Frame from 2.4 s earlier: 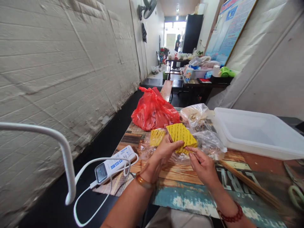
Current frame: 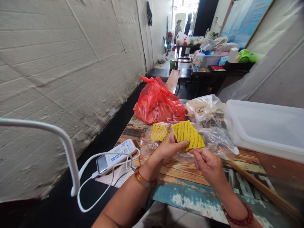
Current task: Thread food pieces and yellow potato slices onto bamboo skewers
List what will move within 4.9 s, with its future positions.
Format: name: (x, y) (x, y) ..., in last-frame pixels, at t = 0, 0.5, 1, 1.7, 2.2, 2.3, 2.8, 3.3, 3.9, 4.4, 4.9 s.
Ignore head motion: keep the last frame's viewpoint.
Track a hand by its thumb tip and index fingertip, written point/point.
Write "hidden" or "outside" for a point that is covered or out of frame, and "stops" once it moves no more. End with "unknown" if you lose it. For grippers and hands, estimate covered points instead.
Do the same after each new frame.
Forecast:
yellow scored food slice: (188, 135) (183, 134) (183, 134) (186, 135) (185, 135) (185, 136) (186, 137) (183, 135) (181, 133) (185, 135) (186, 135)
thin bamboo skewer: (194, 151) (192, 151) (193, 151) (195, 151) (195, 152) (195, 152) (196, 152) (193, 149) (194, 145) (197, 147) (197, 148)
left hand: (192, 144)/(193, 138) (186, 137)/(188, 134) (185, 138)/(186, 132) (189, 142)/(190, 133) (187, 138)/(188, 132) (188, 139)/(188, 132) (189, 140)/(189, 133) (178, 129)/(182, 129) (181, 134)/(181, 129) (185, 137)/(185, 132) (187, 138)/(188, 134)
right hand: (195, 152)/(190, 156) (192, 153)/(187, 152) (193, 154)/(188, 152) (193, 152)/(190, 156) (194, 152)/(190, 156) (193, 152)/(191, 156) (192, 152)/(191, 157) (194, 154)/(188, 148) (197, 150)/(190, 145) (199, 151)/(192, 146) (199, 150)/(193, 148)

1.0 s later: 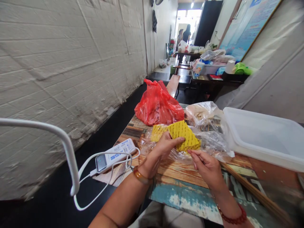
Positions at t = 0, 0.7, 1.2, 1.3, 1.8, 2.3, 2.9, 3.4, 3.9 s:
left hand: (186, 139)/(186, 134) (190, 143)/(190, 135) (187, 139)/(188, 134) (188, 140)/(188, 134) (189, 141)/(189, 136) (179, 130)/(182, 131) (182, 135)/(181, 131) (185, 138)/(186, 134) (187, 139)/(188, 136)
right hand: (192, 155)/(187, 153) (192, 153)/(189, 157) (192, 153)/(189, 157) (192, 153)/(190, 157) (191, 153)/(190, 158) (193, 156)/(187, 150) (195, 151)/(190, 146) (198, 152)/(191, 148) (197, 152)/(192, 149)

